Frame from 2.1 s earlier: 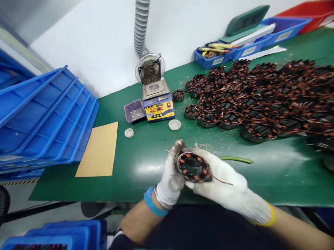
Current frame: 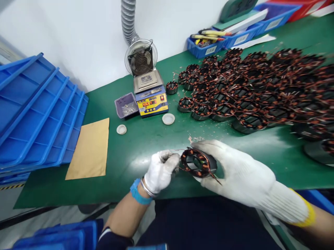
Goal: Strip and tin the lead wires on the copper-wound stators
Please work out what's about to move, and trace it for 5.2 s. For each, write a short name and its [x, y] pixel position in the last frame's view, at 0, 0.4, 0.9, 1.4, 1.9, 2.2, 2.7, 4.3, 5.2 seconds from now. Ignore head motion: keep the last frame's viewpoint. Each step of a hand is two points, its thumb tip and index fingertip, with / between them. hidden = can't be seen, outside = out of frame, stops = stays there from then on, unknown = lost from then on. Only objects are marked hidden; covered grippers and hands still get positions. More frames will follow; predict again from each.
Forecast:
copper-wound stator: [198, 163] [191, 118] [177, 117] [175, 117] [172, 117] [172, 114] [151, 60] [258, 114] outside
left hand: [184, 150]/[174, 167] [161, 132]/[161, 139] [167, 141]/[166, 142] [184, 155]/[178, 155] [184, 157]/[178, 150] [184, 158]/[178, 151] [184, 159]/[179, 150] [174, 153]/[174, 151] unknown
right hand: [200, 171]/[190, 147] [189, 129]/[188, 113] [173, 127]/[174, 116] unknown

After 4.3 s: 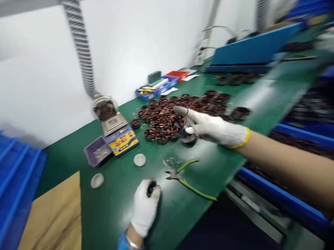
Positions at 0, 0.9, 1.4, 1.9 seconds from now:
copper-wound stator: [188, 135] outside outside [246, 205]

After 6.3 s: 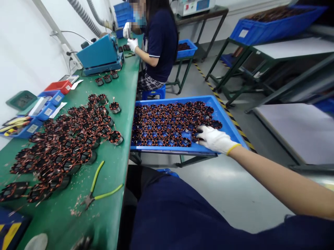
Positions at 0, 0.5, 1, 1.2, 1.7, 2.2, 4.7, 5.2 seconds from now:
copper-wound stator: [199, 135] [191, 136] hidden hidden hidden hidden hidden hidden
copper-wound stator: hidden hidden hidden hidden [76, 219] outside outside outside
right hand: [196, 142]/[197, 140] [189, 138]/[186, 137] [155, 143]/[151, 131] [107, 161]/[87, 156] [86, 208]/[52, 208] [82, 242]/[73, 221] outside outside

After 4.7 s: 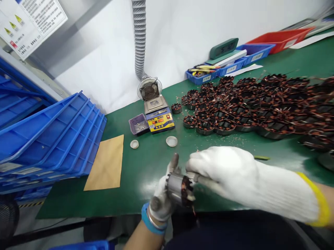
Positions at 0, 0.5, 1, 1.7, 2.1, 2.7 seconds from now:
copper-wound stator: [180, 190] [178, 186] [174, 182] [170, 176] [187, 182] [170, 176]
right hand: [195, 172]/[198, 177] [193, 170]/[198, 173] [208, 146]/[207, 152] [189, 173]/[188, 177] [187, 163]/[189, 166] [193, 170]/[195, 176]

